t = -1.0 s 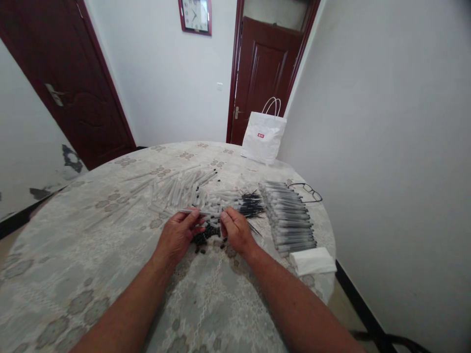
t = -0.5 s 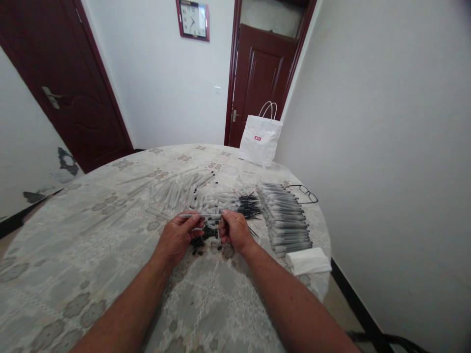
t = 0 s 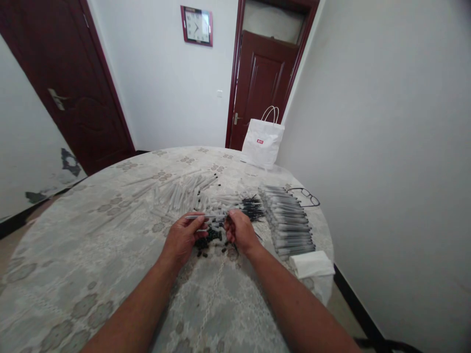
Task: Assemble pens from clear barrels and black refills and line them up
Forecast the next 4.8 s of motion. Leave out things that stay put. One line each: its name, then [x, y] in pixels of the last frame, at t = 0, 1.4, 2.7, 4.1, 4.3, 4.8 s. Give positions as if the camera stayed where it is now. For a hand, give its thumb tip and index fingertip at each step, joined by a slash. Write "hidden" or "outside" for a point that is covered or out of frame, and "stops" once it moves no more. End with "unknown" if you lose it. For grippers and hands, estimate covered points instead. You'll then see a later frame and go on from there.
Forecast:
left hand: [205, 217]/[204, 215] [215, 226]/[216, 225] [197, 217]/[198, 215] [193, 216]/[194, 213] [193, 216]/[194, 214] [189, 215]/[188, 213]
right hand: [230, 212]/[226, 223] [242, 218]/[240, 219] [240, 223]/[237, 220] [235, 220]/[232, 217] stops

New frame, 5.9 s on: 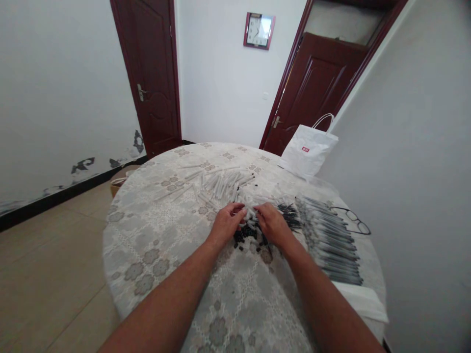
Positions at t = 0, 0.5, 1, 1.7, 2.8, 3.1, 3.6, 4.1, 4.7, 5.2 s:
clear pen barrel: [249, 207] [234, 207] [235, 210] [240, 211] [249, 214] [240, 210] [237, 208] [236, 209] [243, 209] [244, 208]
black pen refill: hidden hidden [272, 239] [277, 210] hidden hidden hidden hidden hidden hidden
left hand: [247, 211]/[246, 208] [241, 204]/[240, 210] [241, 206]/[238, 208] [242, 206]/[238, 210] [251, 215]/[247, 214] [242, 207]/[240, 210] [239, 204]/[237, 209] [240, 205]/[239, 210] [244, 206]/[242, 209] [245, 206]/[242, 208]
right hand: [258, 215]/[253, 209] [291, 231]/[288, 231] [277, 241]/[271, 240] [281, 210]/[280, 210] [260, 228]/[259, 205] [267, 230]/[262, 226] [262, 239]/[256, 237] [261, 237]/[259, 237] [265, 218]/[265, 217] [262, 219]/[262, 217]

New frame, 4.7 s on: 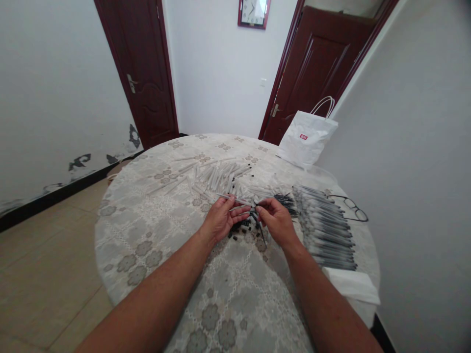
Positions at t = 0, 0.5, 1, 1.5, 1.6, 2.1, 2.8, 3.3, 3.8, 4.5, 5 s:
clear pen barrel: [235, 200] [236, 199] [237, 199] [238, 201] [239, 200] [240, 200] [240, 201] [239, 201] [240, 203] [262, 199] [265, 197]
left hand: [236, 197]/[234, 200] [236, 197]/[234, 198] [238, 198]/[236, 198] [240, 199]/[236, 198] [241, 201]/[237, 199] [241, 201]/[239, 199] [242, 201]/[240, 200] [241, 201]/[239, 200] [242, 202]/[240, 201] [250, 226]/[252, 224] [246, 232]/[246, 228]
right hand: [257, 208]/[258, 207] [254, 209]/[255, 207] [255, 209]/[256, 207] [256, 208]/[256, 208] [258, 206]/[256, 212] [258, 208]/[258, 210] [260, 207]/[257, 215] [258, 210]/[258, 212] [259, 210]/[257, 218] [274, 202]/[271, 204] [279, 200]/[275, 201]

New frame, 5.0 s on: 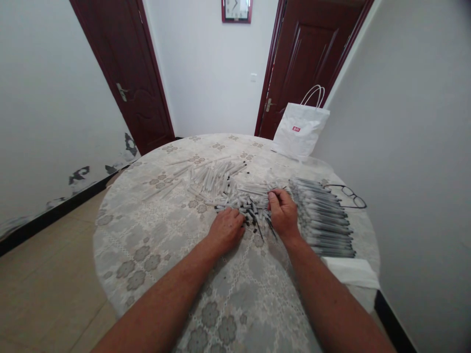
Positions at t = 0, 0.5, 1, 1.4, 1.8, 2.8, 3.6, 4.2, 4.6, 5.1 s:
clear pen barrel: [258, 193] [259, 192] [261, 193] [254, 194] [253, 196] [229, 206] [230, 206] [304, 184] [307, 180] hidden
left hand: [242, 229]/[243, 225] [242, 228]/[243, 225] [240, 224]/[241, 223] [229, 198]/[232, 195] [225, 195]/[221, 195] [219, 192]/[219, 191] [224, 194]/[225, 192] [232, 196]/[234, 199] stops
right hand: [271, 194]/[268, 196] [273, 194]/[270, 195] [276, 191]/[273, 192] [272, 194]/[269, 195] [269, 197]/[267, 197] [241, 217]/[236, 214] [236, 218]/[234, 221] [302, 188]/[300, 186] [320, 185]/[315, 184] [304, 193]/[300, 191]

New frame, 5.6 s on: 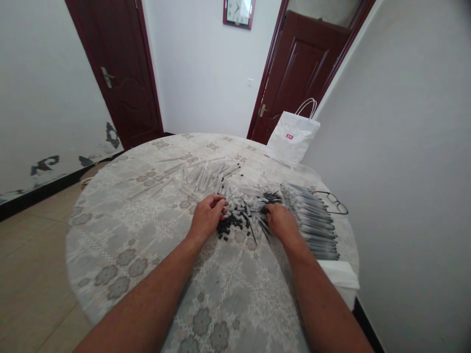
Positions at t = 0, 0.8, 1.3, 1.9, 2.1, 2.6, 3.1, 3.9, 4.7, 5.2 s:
clear pen barrel: hidden hidden hidden [246, 193] [247, 196] [232, 206] [216, 200] stops
black pen refill: hidden hidden hidden hidden hidden hidden hidden [248, 211] [252, 201] [245, 206]
left hand: [227, 200]/[227, 200] [215, 195]/[215, 193] [209, 195]/[209, 192] [211, 196]/[213, 193] [214, 197]/[215, 194] [233, 205]/[235, 206] [223, 199]/[221, 199] [220, 195]/[218, 200] [223, 196]/[220, 201] [225, 198]/[222, 202]
right hand: [269, 214]/[266, 212] [247, 215]/[247, 212] [261, 198]/[259, 195] [254, 198]/[252, 196] [256, 199]/[255, 198] [239, 213]/[235, 211] [256, 229]/[258, 231] [250, 215]/[249, 216] [252, 203]/[255, 201] [243, 208]/[245, 206]

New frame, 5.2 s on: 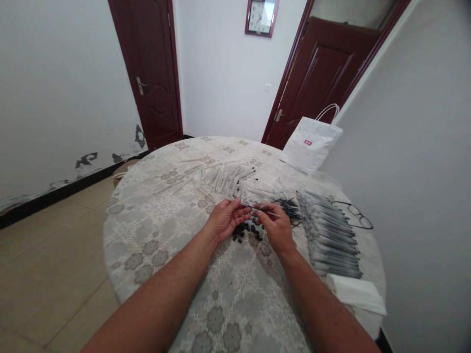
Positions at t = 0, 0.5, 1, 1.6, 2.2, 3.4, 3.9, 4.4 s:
clear pen barrel: [235, 202] [243, 206] [237, 205] [237, 202] [238, 203] [239, 205] stops
left hand: [241, 200]/[238, 204] [254, 210]/[253, 211] [238, 198]/[238, 203] [245, 203]/[243, 203] [245, 203]/[243, 203] [246, 204]/[244, 203] [249, 206]/[245, 204] [249, 206]/[246, 205]
right hand: [260, 211]/[261, 209] [267, 208]/[257, 199] [264, 238]/[267, 237] [263, 212]/[261, 210] [263, 211]/[262, 205] [258, 212]/[257, 209] [261, 210]/[258, 216] [259, 214]/[258, 212]

